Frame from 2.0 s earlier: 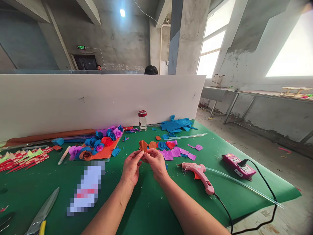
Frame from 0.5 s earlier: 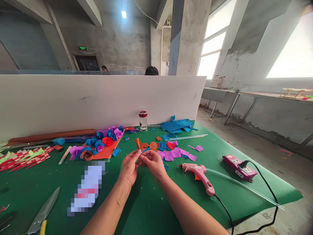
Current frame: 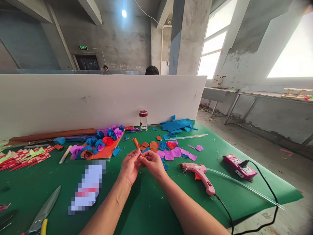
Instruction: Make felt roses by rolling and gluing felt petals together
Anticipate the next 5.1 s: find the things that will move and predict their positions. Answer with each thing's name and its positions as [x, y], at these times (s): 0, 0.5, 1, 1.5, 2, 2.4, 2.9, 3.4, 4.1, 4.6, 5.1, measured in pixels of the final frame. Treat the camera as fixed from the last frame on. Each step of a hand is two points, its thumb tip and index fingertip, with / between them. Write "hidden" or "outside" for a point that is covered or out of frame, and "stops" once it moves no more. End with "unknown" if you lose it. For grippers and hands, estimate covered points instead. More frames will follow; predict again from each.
brown rolled rosebud: [136, 144] [138, 144] [141, 146] [139, 144] [137, 145] [138, 150] [141, 157] [143, 151] [144, 149] stops
left hand: [141, 150]/[140, 153] [143, 150]/[141, 151] [146, 154]/[144, 150] [144, 152]/[143, 150] [142, 150]/[140, 151] [143, 153]/[139, 156] [143, 155]/[137, 158] [145, 157]/[138, 159] [147, 155]/[146, 155] [147, 155]/[146, 154] [146, 154]/[146, 152]
right hand: [139, 157]/[142, 158] [141, 156]/[139, 157] [144, 152]/[142, 153] [142, 154]/[140, 155] [141, 154]/[141, 154] [148, 147]/[147, 150] [151, 146]/[148, 148] [149, 148]/[149, 151] [145, 152]/[144, 151] [150, 146]/[149, 150] [149, 148]/[149, 149]

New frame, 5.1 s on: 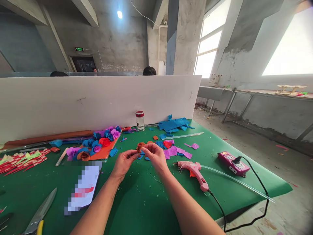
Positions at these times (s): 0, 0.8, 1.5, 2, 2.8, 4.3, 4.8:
brown rolled rosebud: [139, 148] [141, 149] [143, 150] [143, 154] [141, 154] [140, 163] [140, 163]
left hand: [141, 154]/[142, 152] [142, 155]/[143, 152] [142, 156]/[144, 153] [140, 157]/[143, 156] [139, 156]/[142, 159] [137, 165]/[141, 166] [136, 167]/[140, 168]
right hand: [143, 148]/[144, 149] [145, 151]/[146, 153] [146, 148]/[145, 150] [146, 149]/[144, 152] [143, 153]/[142, 151] [144, 161]/[140, 162] [142, 161]/[138, 162]

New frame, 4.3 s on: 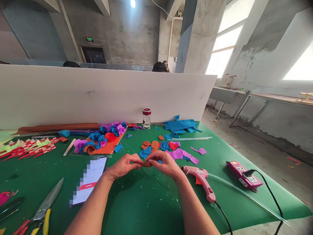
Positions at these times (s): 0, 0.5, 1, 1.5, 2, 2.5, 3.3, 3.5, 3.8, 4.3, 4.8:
brown rolled rosebud: [146, 163] [146, 164] [146, 165] [146, 165] [146, 166] [147, 163] [145, 159] [146, 159] [142, 151] [144, 152] [147, 153]
left hand: [142, 166]/[146, 167] [141, 167]/[145, 168] [142, 168]/[147, 169] [141, 169]/[147, 169] [141, 169]/[146, 170] [142, 166]/[144, 169] [142, 163]/[144, 165] [142, 162]/[145, 165] [141, 154]/[143, 153] [142, 155]/[144, 153] [144, 157]/[145, 156]
right hand: [150, 162]/[146, 163] [149, 162]/[145, 163] [147, 161]/[148, 166] [146, 162]/[147, 165] [146, 162]/[147, 165] [149, 154]/[148, 163] [148, 157]/[148, 161] [151, 153]/[150, 161] [151, 149]/[149, 153] [148, 152]/[147, 150] [150, 150]/[149, 154]

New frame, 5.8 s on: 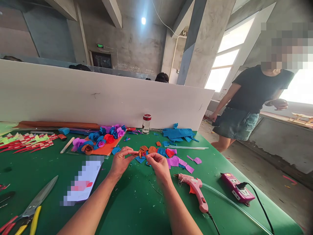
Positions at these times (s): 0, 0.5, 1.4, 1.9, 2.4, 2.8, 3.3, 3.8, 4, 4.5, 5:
brown rolled rosebud: [142, 153] [142, 155] [143, 155] [143, 154] [143, 155] [143, 156] [132, 146] [144, 153] [148, 152] [146, 156] [146, 155]
left hand: [138, 154]/[138, 153] [139, 155]/[139, 153] [140, 156]/[140, 155] [139, 156]/[140, 154] [139, 156]/[140, 155] [139, 157]/[140, 155] [135, 152]/[134, 151] [145, 160]/[145, 158] [147, 162]/[147, 159] [147, 159]/[144, 158] [148, 159]/[145, 157]
right hand: [147, 155]/[147, 159] [147, 156]/[147, 161] [149, 155]/[147, 159] [148, 157]/[147, 159] [147, 158]/[146, 161] [148, 157]/[146, 153] [153, 151]/[150, 153] [152, 150]/[146, 152] [154, 150]/[150, 152] [143, 158]/[145, 156] [146, 156]/[147, 156]

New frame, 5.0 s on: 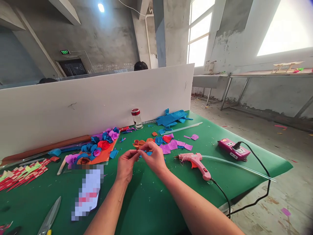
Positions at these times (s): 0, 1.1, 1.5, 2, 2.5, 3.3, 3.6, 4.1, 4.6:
brown rolled rosebud: [140, 149] [141, 152] [141, 152] [138, 149] [129, 149] [140, 155] [140, 154] [137, 152] [136, 151]

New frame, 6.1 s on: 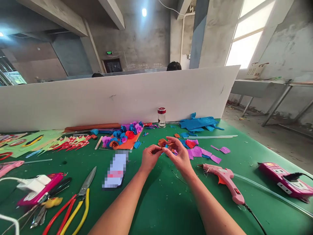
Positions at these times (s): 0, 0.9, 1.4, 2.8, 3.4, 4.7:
right hand: [165, 148]/[167, 140] [162, 152]/[163, 145] [175, 141]/[173, 145] [166, 146]/[167, 149] [167, 145]/[166, 146] [168, 145]/[166, 144]

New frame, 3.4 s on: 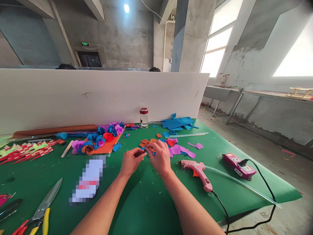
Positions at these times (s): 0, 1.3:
brown rolled rosebud: [147, 149] [140, 149]

